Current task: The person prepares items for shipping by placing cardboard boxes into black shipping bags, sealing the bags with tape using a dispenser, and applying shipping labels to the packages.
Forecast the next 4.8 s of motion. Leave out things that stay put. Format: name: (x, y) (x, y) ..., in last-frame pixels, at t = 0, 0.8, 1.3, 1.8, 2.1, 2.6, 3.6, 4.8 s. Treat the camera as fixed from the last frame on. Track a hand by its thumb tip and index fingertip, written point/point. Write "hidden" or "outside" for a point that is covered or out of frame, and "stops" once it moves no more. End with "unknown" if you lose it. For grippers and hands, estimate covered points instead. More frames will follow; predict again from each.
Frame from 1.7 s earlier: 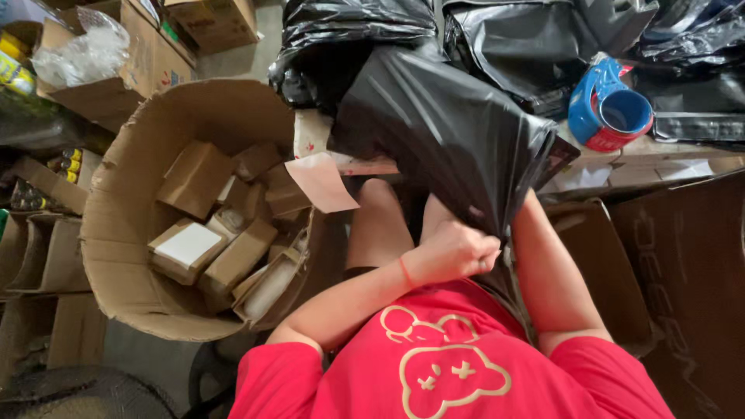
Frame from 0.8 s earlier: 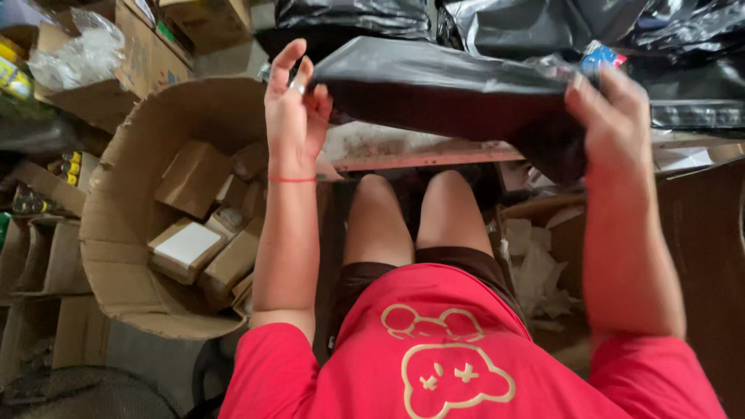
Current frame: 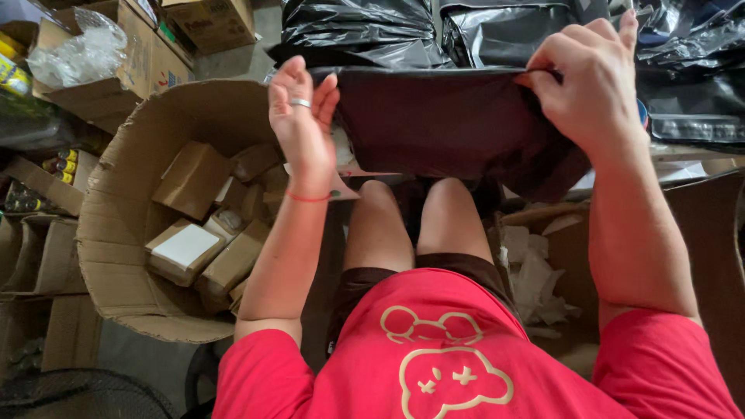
black plastic shipping bag with box inside: (454, 122) (471, 126) (499, 114) (451, 137) (453, 137) (446, 73) (441, 115) (473, 106)
left hand: (309, 75)/(305, 61) (376, 79)/(365, 54) (372, 87)/(358, 81) (374, 82)/(356, 87) (367, 87)/(349, 93) (354, 72)/(359, 71) (363, 100)/(352, 97) (441, 72)/(423, 63)
right hand: (540, 81)/(546, 80) (576, 88)/(575, 82) (593, 49)/(593, 50) (548, 81)/(555, 69) (518, 110)/(535, 100) (550, 95)/(544, 87) (499, 142)/(496, 160) outside/(656, 1)

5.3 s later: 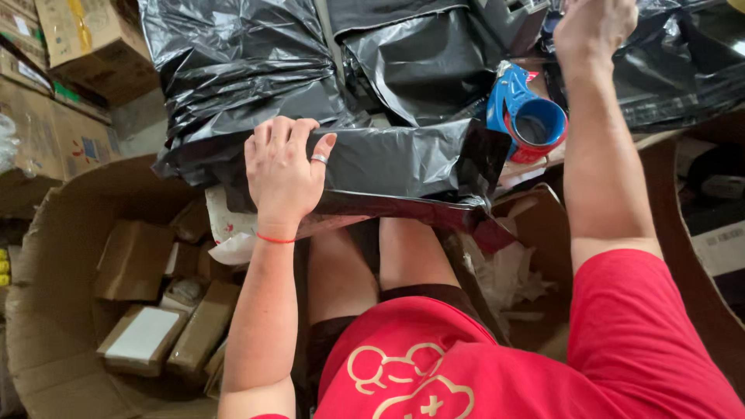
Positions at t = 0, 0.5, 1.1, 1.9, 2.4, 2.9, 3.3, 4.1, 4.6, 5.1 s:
black plastic shipping bag with box inside: (378, 166) (373, 174) (370, 174) (353, 176) (328, 190) (328, 190) (328, 190) (349, 171) (360, 173) (312, 187)
left hand: (333, 136)/(315, 129) (334, 140)/(315, 130) (335, 140)/(315, 131) (326, 133)/(303, 129) (317, 127)/(297, 109) (327, 157)/(327, 168) (313, 157)/(311, 163) (362, 185)/(343, 122) (355, 186)/(342, 125) (291, 169)/(275, 135)
right hand: (581, 3)/(580, 4) (545, 1)/outside (552, 30)/(563, 2) (386, 154)/(361, 108) (376, 201)/(331, 161) (333, 126)/(311, 83) (321, 147)/(300, 103) (380, 210)/(353, 176) (400, 193)/(378, 134) (347, 214)/(335, 172)

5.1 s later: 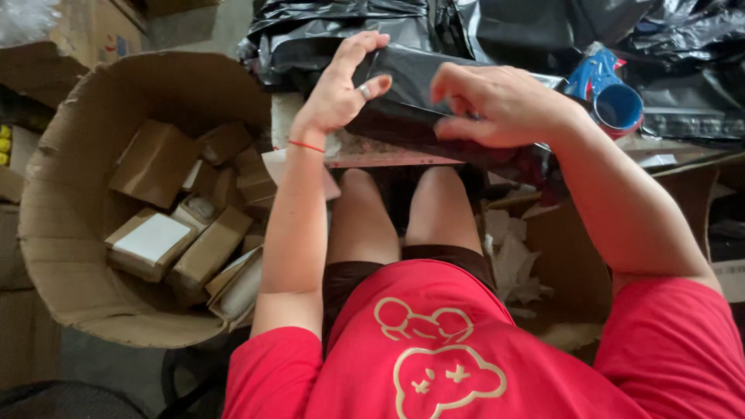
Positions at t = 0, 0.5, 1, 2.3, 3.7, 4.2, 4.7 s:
black plastic shipping bag with box inside: (421, 99) (423, 118) (454, 91) (485, 93) (498, 108) stops
left hand: (389, 84)/(385, 43) (374, 65)/(385, 46) (367, 97)/(365, 87) (407, 168)/(404, 144) (430, 198)/(437, 190) (447, 162)/(479, 135) (447, 147)/(481, 120)
right hand: (447, 135)/(446, 89) (391, 114)/(411, 90) (462, 77)/(484, 46) (528, 158)/(531, 137) (465, 200)/(461, 186) (470, 201)/(464, 189) (456, 236)/(449, 227)

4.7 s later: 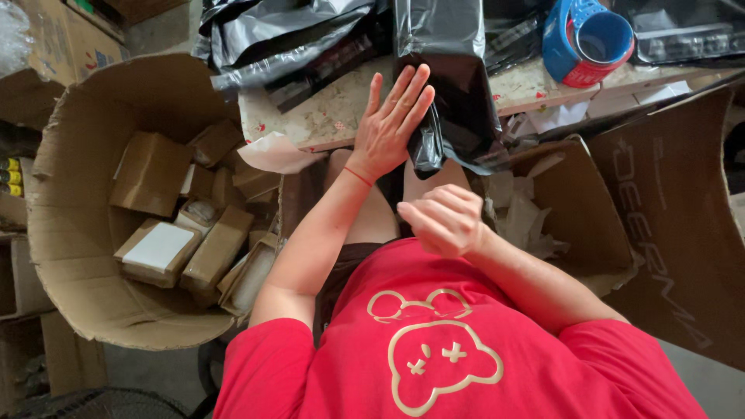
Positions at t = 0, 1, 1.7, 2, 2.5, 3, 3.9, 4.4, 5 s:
black plastic shipping bag with box inside: (442, 64) (443, 54) (443, 50) (440, 58) (422, 37) (429, 19) (437, 24) (412, 19) (361, 41)
blue tape dispenser with red tape: (588, 38) (588, 38) (588, 38) (588, 38) (588, 38) (588, 38) (588, 38) (569, 16) outside
left hand: (407, 118)/(433, 84) (401, 127)/(438, 88) (403, 134)/(435, 91) (405, 136)/(430, 110) (391, 111)/(389, 113) (385, 37)/(375, 59) (414, 54)/(396, 49) (413, 98)/(390, 78) (389, 74)/(370, 73)
right hand: (415, 213)/(405, 205) (489, 160)/(486, 157) (601, 231)/(601, 212) (497, 177)/(525, 134) (464, 114)/(476, 103) (476, 35)/(466, 56) (424, 149)/(430, 141) (553, 45)/(576, 15) outside

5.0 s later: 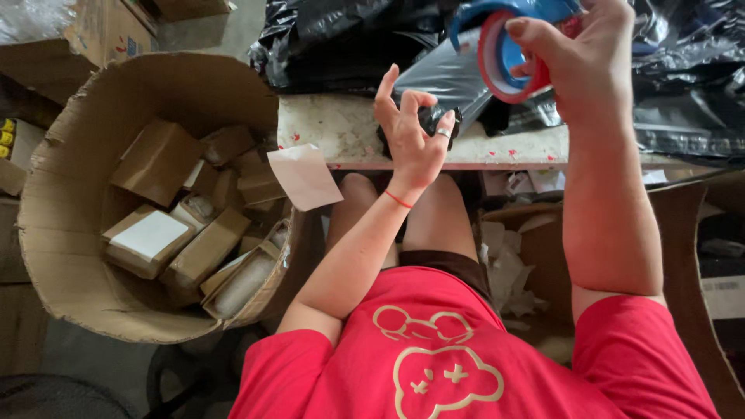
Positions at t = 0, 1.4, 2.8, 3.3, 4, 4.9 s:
black plastic shipping bag with box inside: (445, 79) (398, 106) (421, 128) (421, 128) (421, 128) (417, 124)
blue tape dispenser with red tape: (518, 47) (417, 62) (511, 98) (499, 112) (492, 98) (449, 83)
left hand: (450, 112)/(434, 107) (443, 112)/(376, 77) (415, 101)/(406, 97) (402, 89)/(358, 35) (388, 69)/(405, 45) (458, 135)/(402, 69)
right hand: (520, 25)/outside (470, 16)/(463, 17) (588, 53)/(544, 77) (570, 72)/(528, 85) (569, 69)/(545, 47) (446, 63)/(454, 28)

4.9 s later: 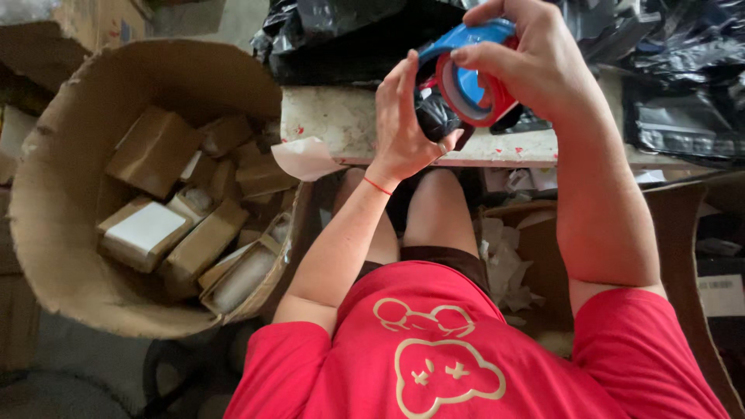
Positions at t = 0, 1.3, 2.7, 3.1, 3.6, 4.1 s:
black plastic shipping bag with box inside: (436, 114) (416, 84) (461, 85) (459, 76) (468, 92) (459, 103)
blue tape dispenser with red tape: (471, 72) (468, 70) (489, 184) (544, 168) (621, 96) (627, 107)
white shipping label: (306, 158) (306, 158) (306, 158) (306, 158) (306, 158) (318, 175)
left hand: (465, 129)/(413, 59) (353, 71)/(380, 74) (417, 102)/(424, 88) (452, 127)/(419, 55) (436, 186)/(468, 142) (292, 167)/(236, 136)
right hand: (458, 54)/(467, 18) (479, 106)/(504, 66) (484, 215)/(487, 185) (532, 183)/(547, 161) (578, 127)/(598, 103) (516, 151)/(517, 147)

